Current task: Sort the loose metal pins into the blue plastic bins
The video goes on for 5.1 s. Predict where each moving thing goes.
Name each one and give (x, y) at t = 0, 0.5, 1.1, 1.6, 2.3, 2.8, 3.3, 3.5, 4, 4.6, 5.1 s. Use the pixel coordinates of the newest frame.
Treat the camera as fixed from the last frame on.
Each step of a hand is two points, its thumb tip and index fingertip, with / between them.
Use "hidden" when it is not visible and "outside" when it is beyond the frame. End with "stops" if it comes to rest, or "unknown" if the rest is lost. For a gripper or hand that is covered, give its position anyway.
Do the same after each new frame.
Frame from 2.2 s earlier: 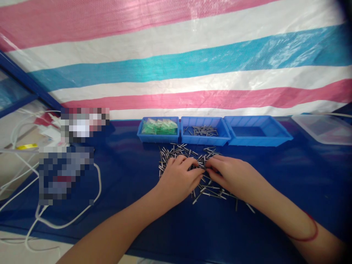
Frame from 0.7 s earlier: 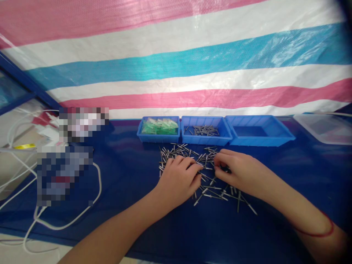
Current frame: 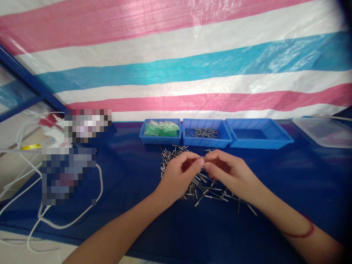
thin metal pin: (202, 161) (202, 160) (204, 161) (203, 166) (224, 136) hidden hidden hidden hidden hidden hidden
left hand: (203, 163)/(203, 164) (201, 162)/(205, 159) (202, 164)/(205, 164) (200, 162)/(202, 175) (211, 159)/(212, 160) (214, 155)/(215, 157) (210, 153)/(207, 158) (213, 154)/(210, 158) (217, 154)/(215, 152) (210, 152)/(207, 155) (215, 155)/(210, 156)
right hand: (205, 165)/(205, 169) (205, 162)/(200, 162) (207, 166)/(210, 162) (204, 166)/(208, 178) (228, 135)/(223, 141) (231, 139)/(226, 145) (224, 142)/(223, 150) (224, 144)/(222, 151) (224, 144)/(221, 150) (230, 140)/(228, 147) (226, 143)/(223, 149)

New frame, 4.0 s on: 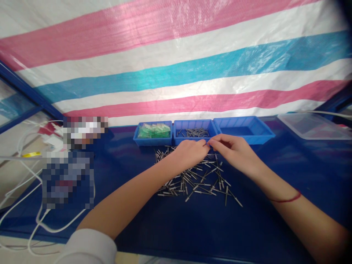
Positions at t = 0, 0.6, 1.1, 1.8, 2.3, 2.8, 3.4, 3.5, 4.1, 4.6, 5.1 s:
pile of loose metal pins: (194, 179) (194, 179) (194, 179) (194, 179) (194, 179) (194, 179) (194, 179) (194, 179) (194, 179) (194, 179) (178, 174)
thin metal pin: hidden hidden hidden (201, 148) (200, 147) (200, 150) (201, 150) (200, 149) (204, 135) hidden hidden
left hand: (206, 152)/(205, 151) (200, 151)/(198, 154) (204, 153)/(200, 155) (200, 153)/(200, 151) (202, 151)/(202, 150) (204, 157)/(205, 159) (201, 154)/(199, 154) (200, 154)/(198, 153) (164, 154)/(166, 156) (152, 154)/(153, 153) (152, 156)/(156, 156)
right hand: (211, 143)/(209, 149) (215, 139)/(215, 145) (212, 142)/(211, 147) (202, 151)/(200, 150) (202, 150)/(203, 149) (203, 155)/(201, 155) (207, 154)/(201, 151) (206, 152)/(200, 152) (205, 136)/(208, 144) (202, 150)/(206, 158) (184, 189)/(173, 166)

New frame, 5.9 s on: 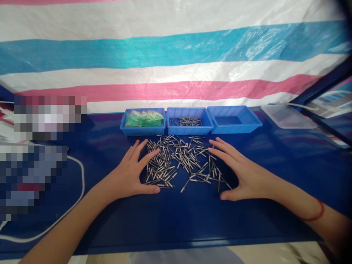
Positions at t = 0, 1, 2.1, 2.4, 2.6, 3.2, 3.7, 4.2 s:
thin metal pin: hidden hidden (230, 176) (230, 176) (230, 176) (230, 176) (241, 178) (183, 149)
left hand: (157, 189)/(158, 150) (180, 159)/(178, 145) (177, 155)/(176, 152) (176, 156)/(176, 153) (175, 155)/(176, 152) (205, 175)/(205, 170) (233, 174)/(227, 174) (183, 152)/(185, 146)
right hand: (220, 194)/(208, 150) (180, 152)/(178, 150) (182, 157)/(177, 159) (183, 157)/(179, 157) (185, 155)/(182, 155) (225, 114)/(228, 106) (224, 123)/(224, 114) (186, 154)/(187, 165)

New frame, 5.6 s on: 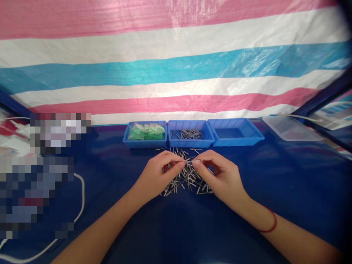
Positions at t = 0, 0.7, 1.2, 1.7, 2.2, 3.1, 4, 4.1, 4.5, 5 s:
thin metal pin: (189, 161) (213, 143) (229, 131) (229, 131) hidden hidden hidden hidden hidden hidden
thin metal pin: hidden hidden hidden (186, 165) (185, 165) (192, 164) (225, 133) stops
left hand: (183, 164)/(185, 165) (197, 183)/(194, 174) (190, 169)/(189, 168) (182, 165)/(185, 167) (185, 171)/(186, 163) (186, 170)/(188, 167) (179, 172)/(175, 168) (177, 170)/(174, 169) (175, 162)/(175, 164) (186, 169)/(186, 169)
right hand: (194, 165)/(195, 166) (217, 139)/(216, 131) (199, 161)/(190, 159) (191, 170)/(186, 169) (192, 170)/(189, 173) (194, 167)/(191, 166) (219, 135)/(212, 143) (211, 142)/(207, 150) (191, 166)/(190, 164) (192, 164)/(192, 166)

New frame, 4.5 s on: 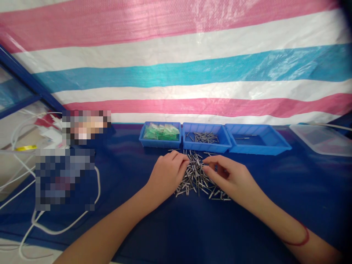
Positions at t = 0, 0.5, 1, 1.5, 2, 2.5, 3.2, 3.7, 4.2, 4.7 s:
thin metal pin: hidden (203, 165) (203, 168) (198, 165) (259, 136) (260, 141) (260, 141) (260, 141) (260, 141) hidden
thin metal pin: hidden (152, 188) (152, 188) (152, 188) (152, 188) (155, 182) (208, 164) (207, 166) (212, 152) hidden
left hand: (188, 163)/(188, 165) (199, 170)/(200, 170) (203, 173)/(201, 173) (200, 169)/(195, 166) (151, 170)/(155, 164) (151, 183)/(150, 187) (202, 168)/(198, 168) (202, 170)/(201, 169) (194, 164)/(190, 154) (182, 168)/(181, 168)
right hand: (205, 169)/(203, 166) (206, 167)/(206, 168) (207, 169)/(205, 171) (204, 171)/(201, 172) (265, 133)/(256, 133) (223, 152)/(220, 158) (209, 164)/(207, 163) (207, 168)/(204, 165) (213, 158)/(208, 164) (248, 135)/(237, 146)

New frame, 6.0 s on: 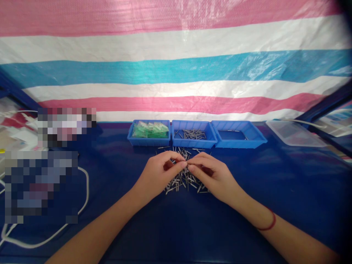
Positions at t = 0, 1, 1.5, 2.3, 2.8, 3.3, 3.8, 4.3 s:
thin metal pin: (187, 164) (196, 165) (229, 130) (233, 131) stops
thin metal pin: hidden hidden hidden hidden (187, 164) (189, 162) (195, 160) (238, 128)
left hand: (185, 164)/(184, 164) (188, 169)/(188, 172) (176, 160)/(179, 155) (177, 162)/(178, 163) (185, 163)/(185, 164) (184, 163)/(186, 161) (186, 165)/(187, 165) (180, 162)/(181, 161)
right hand: (190, 168)/(185, 167) (197, 169)/(198, 171) (239, 126)/(233, 133) (194, 162)/(194, 162) (189, 170)/(184, 173) (191, 167)/(191, 168) (197, 165)/(198, 166) (242, 125)/(236, 133)

